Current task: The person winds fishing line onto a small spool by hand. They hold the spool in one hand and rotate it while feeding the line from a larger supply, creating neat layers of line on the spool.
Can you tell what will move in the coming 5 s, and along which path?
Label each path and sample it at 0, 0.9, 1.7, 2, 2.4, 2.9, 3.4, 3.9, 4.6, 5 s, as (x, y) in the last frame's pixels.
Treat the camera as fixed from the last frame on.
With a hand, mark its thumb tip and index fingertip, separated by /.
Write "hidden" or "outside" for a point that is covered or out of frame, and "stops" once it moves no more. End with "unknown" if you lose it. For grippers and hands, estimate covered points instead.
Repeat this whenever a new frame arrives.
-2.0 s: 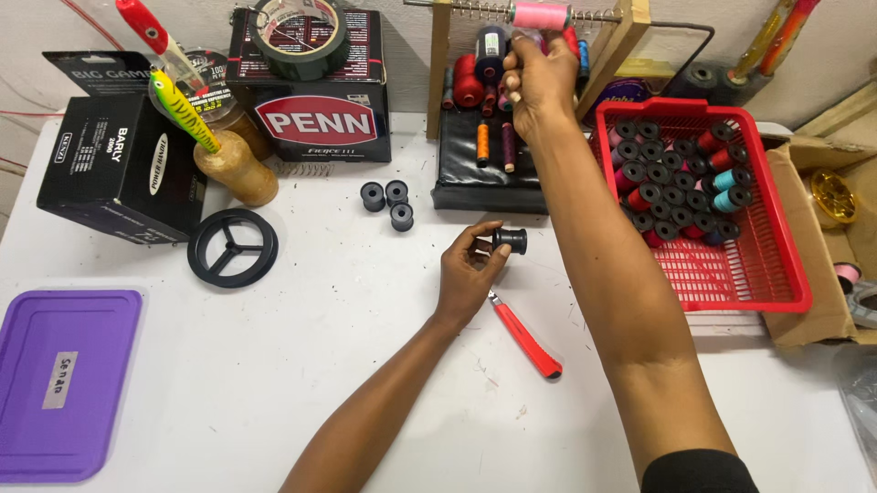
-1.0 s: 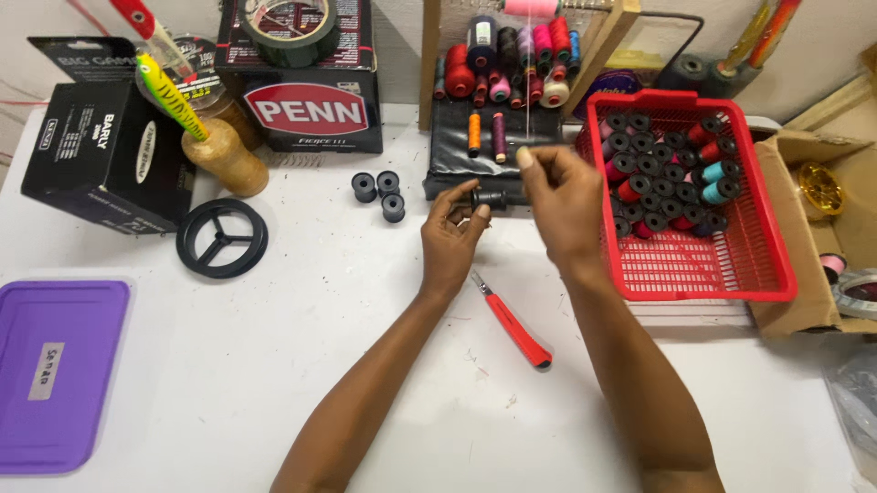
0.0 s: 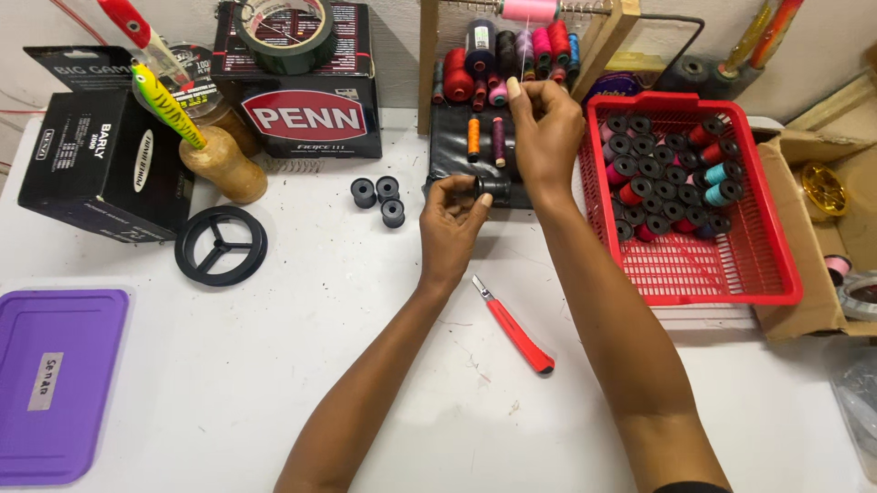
small black spool: (493, 189) (523, 194) (529, 205) (527, 230) (520, 220) (517, 214) stops
thin pink line: (526, 58) (523, 137) (526, 141) (525, 153) (521, 155) (519, 154) (522, 155) (519, 154) (522, 159) (526, 159)
left hand: (486, 198)/(469, 183) (513, 199)/(505, 205) (521, 200)/(512, 201) (521, 217)/(509, 223) (516, 210)/(502, 217) (511, 200)/(501, 211) (512, 197)/(505, 210) (511, 196)/(500, 212) (508, 198)/(496, 197) (481, 198)/(516, 175)
right hand: (513, 81)/(508, 98) (515, 226)/(510, 236) (524, 209)/(512, 219) (528, 194)/(523, 209) (527, 205)/(530, 209) (517, 223)/(517, 223) (513, 227)/(517, 229) (527, 231)/(534, 206) (522, 232)/(536, 196) (524, 227)/(543, 191)

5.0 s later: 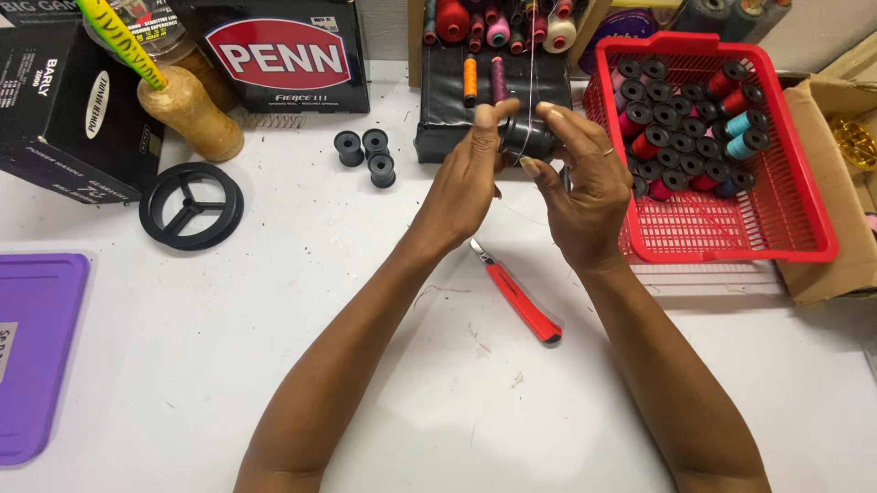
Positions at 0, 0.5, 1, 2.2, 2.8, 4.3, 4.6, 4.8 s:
small black spool: (529, 138) (530, 135) (528, 132) (532, 141) (535, 125) (532, 143) (541, 137) (546, 135)
left hand: (479, 110)/(519, 102) (500, 112)/(522, 107) (487, 107)/(515, 102) (516, 122)/(534, 86) (505, 118)/(511, 111) (505, 118)/(529, 123) (515, 122)/(522, 111) (516, 119)/(510, 114)
right hand: (529, 158)/(552, 113) (526, 157)/(552, 114) (524, 154)/(552, 114) (527, 154)/(545, 136) (554, 162)/(571, 98) (528, 170)/(557, 108) (530, 168)/(551, 120) (533, 162)/(560, 119)

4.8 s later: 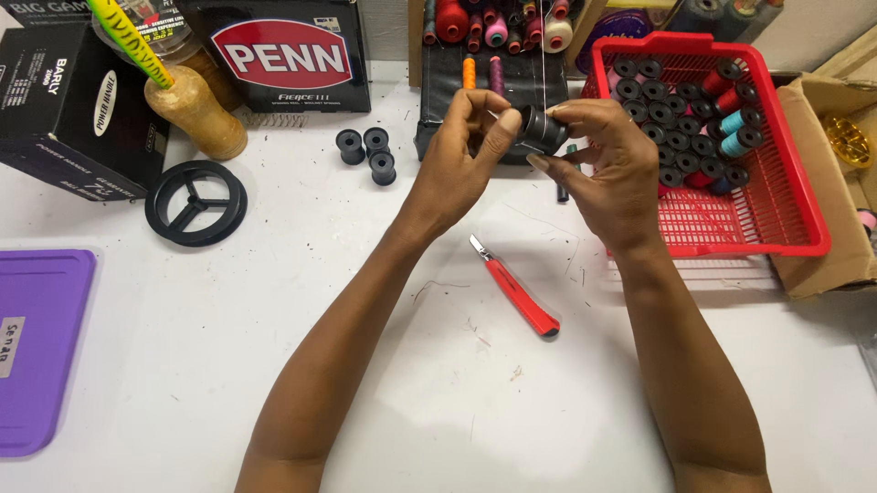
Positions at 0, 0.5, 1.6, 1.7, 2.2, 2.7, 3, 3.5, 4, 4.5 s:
small black spool: (543, 131) (538, 137) (507, 205) (506, 206) (506, 203) (507, 205) (508, 206) (509, 209) (506, 207) (502, 204)
thin pink line: (543, 66) (537, 71) (509, 124) (509, 124) (504, 122) (504, 122) (505, 119) (504, 118) (503, 121) (499, 124)
left hand: (513, 115)/(508, 111) (527, 127)/(516, 132) (497, 218)/(491, 212) stops
right hand: (530, 157)/(556, 115) (527, 152)/(552, 132) (529, 206)/(525, 191) (524, 207)/(519, 192) (519, 209)/(522, 198) (530, 203)/(524, 182) (520, 155)/(503, 146) (506, 145)/(494, 158) (563, 187)/(580, 163) (518, 204)/(517, 188)

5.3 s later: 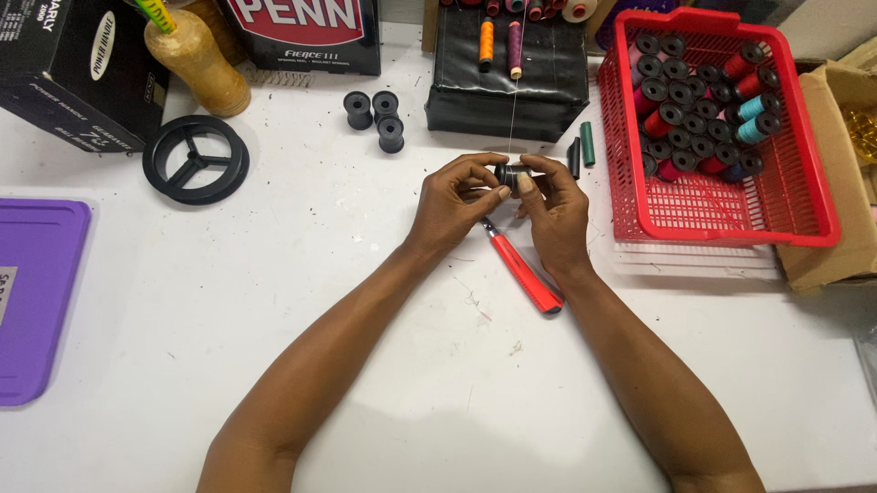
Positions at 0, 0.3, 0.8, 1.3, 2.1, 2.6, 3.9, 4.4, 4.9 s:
right hand: (524, 178)/(523, 160) (544, 170)/(528, 155) (542, 171)/(529, 155) (534, 176)/(529, 160) stops

